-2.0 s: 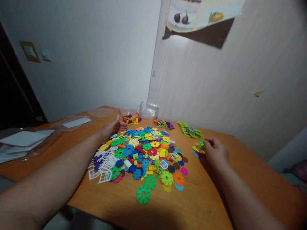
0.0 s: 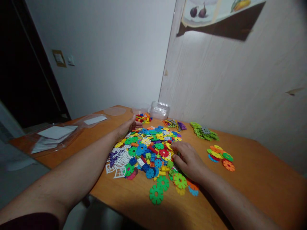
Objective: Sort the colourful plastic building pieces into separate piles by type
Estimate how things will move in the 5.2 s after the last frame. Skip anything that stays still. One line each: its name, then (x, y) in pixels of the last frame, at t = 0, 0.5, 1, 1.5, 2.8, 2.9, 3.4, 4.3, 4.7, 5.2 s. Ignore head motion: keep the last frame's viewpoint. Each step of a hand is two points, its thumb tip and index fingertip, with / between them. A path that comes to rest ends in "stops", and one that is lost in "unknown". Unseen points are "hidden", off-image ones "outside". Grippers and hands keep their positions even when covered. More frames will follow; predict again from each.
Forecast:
yellow flower-shaped disc: (169, 146) (190, 142) (215, 149) hidden (222, 153) stops
left hand: (135, 114)/(143, 126) (135, 114)/(143, 126) (135, 114)/(142, 126) (133, 114)/(142, 125) (109, 108)/(120, 117) (113, 110)/(122, 118) (142, 157)/(142, 146) (133, 155)/(129, 146) (140, 149)/(136, 138) (168, 141)/(168, 138)
right hand: (175, 155)/(170, 149) (195, 142)/(193, 144) (220, 147)/(220, 147) (208, 144)/(209, 145) (190, 148)/(189, 150) (190, 148)/(190, 149) (199, 144)/(200, 151) (207, 157)/(212, 169) (203, 164)/(202, 167) (225, 155)/(226, 158)

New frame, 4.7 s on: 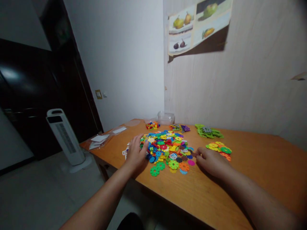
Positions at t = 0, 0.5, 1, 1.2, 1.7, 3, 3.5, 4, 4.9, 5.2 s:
yellow flower-shaped disc: hidden hidden hidden hidden hidden (188, 134) (214, 146) hidden hidden hidden
left hand: (145, 143)/(143, 136) (167, 139)/(168, 137) (171, 142)/(171, 142) (172, 141)/(174, 141) (180, 143)/(183, 143) (187, 133)/(187, 135) (209, 148)/(213, 146) (215, 151)/(217, 148) (178, 145)/(180, 145) (180, 143)/(179, 143)
right hand: (198, 156)/(198, 159) (218, 148)/(221, 151) (227, 143)/(227, 142) (209, 148)/(215, 142) (211, 147)/(212, 146) (224, 140)/(218, 147) (225, 140)/(218, 145) (211, 148)/(211, 145) (214, 151)/(211, 147) (214, 151)/(211, 147)

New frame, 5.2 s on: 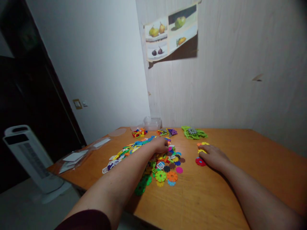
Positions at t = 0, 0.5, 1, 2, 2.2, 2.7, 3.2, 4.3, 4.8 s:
lime green flower-shaped disc: hidden hidden hidden hidden hidden (179, 143) (203, 154) hidden hidden
left hand: (168, 149)/(167, 149) (165, 148)/(165, 149) (162, 149)/(165, 150) (161, 152)/(167, 148) (162, 151)/(165, 150) (175, 141)/(175, 143) (205, 153)/(204, 155) (168, 146)/(166, 145) (167, 144)/(165, 143)
right hand: (201, 152)/(198, 148) (201, 152)/(198, 148) (200, 152)/(199, 148) (201, 152)/(198, 148) (201, 152)/(198, 148) (208, 143)/(204, 145) (206, 143)/(201, 147) (201, 152)/(199, 147) (201, 153)/(199, 148)

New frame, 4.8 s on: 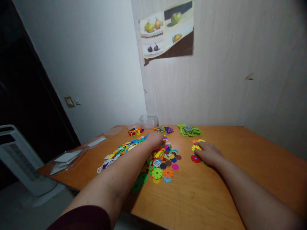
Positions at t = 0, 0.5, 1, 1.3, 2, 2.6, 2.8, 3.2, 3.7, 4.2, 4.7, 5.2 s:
blue flower-shaped disc: hidden (180, 144) (207, 158) stops
orange flower-shaped disc: hidden hidden hidden hidden hidden hidden hidden (164, 142) (194, 151) (196, 152) (198, 153) (201, 154)
left hand: (163, 142)/(161, 141) (175, 140)/(175, 144) (190, 150)/(192, 149) (173, 141)/(175, 139) (168, 152)/(165, 150) (159, 150)/(159, 153) (158, 148)/(158, 150) (163, 140)/(162, 143) (189, 153)/(192, 154) (184, 151)/(185, 147) (154, 146)/(156, 145) (167, 143)/(168, 145)
right hand: (196, 149)/(195, 145) (202, 139)/(198, 144) (193, 145)/(192, 144) (192, 152)/(191, 148) (197, 150)/(194, 149) (196, 150)/(194, 148) (196, 150)/(194, 148) (197, 146)/(193, 146) (206, 139)/(202, 142) (189, 151)/(190, 147) (196, 151)/(193, 148) (205, 138)/(201, 142)

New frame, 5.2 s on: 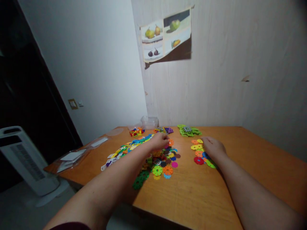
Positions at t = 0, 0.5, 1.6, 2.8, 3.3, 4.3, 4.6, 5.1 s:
orange flower-shaped disc: (171, 143) (199, 155) hidden (201, 158) stops
orange flower-shaped disc: hidden hidden hidden (163, 142) (194, 149) hidden hidden (198, 153)
left hand: (167, 143)/(167, 145) (194, 156)/(197, 156) (156, 155)/(156, 156) (159, 140)/(159, 142) (189, 151)/(190, 153) (159, 147)/(163, 146) (159, 152)/(158, 153) (159, 148)/(159, 149)
right hand: (203, 138)/(200, 142) (204, 138)/(201, 143) (197, 150)/(193, 146) (205, 139)/(203, 143) (205, 138)/(202, 143) (194, 148)/(193, 143) (194, 149)/(193, 144) (202, 137)/(200, 145)

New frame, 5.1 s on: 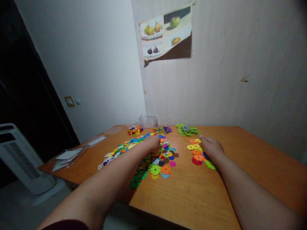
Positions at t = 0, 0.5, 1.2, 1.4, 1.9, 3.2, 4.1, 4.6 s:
yellow flower-shaped disc: hidden (168, 143) (193, 147) (191, 147) (191, 147) (191, 147) hidden hidden
yellow flower-shaped disc: hidden hidden hidden hidden hidden (161, 148) (194, 147) hidden
left hand: (158, 147)/(158, 148) (165, 142)/(167, 140) (189, 148)/(191, 146) (174, 143)/(177, 142) (157, 155)/(156, 155) (159, 144)/(159, 145) (191, 148)/(195, 148) (171, 143)/(172, 140)
right hand: (200, 136)/(199, 144) (203, 133)/(201, 142) (201, 136)/(199, 145) (202, 137)/(200, 146) (200, 138)/(199, 145) (194, 149)/(192, 146) (195, 140)/(192, 145) (193, 150)/(190, 147)

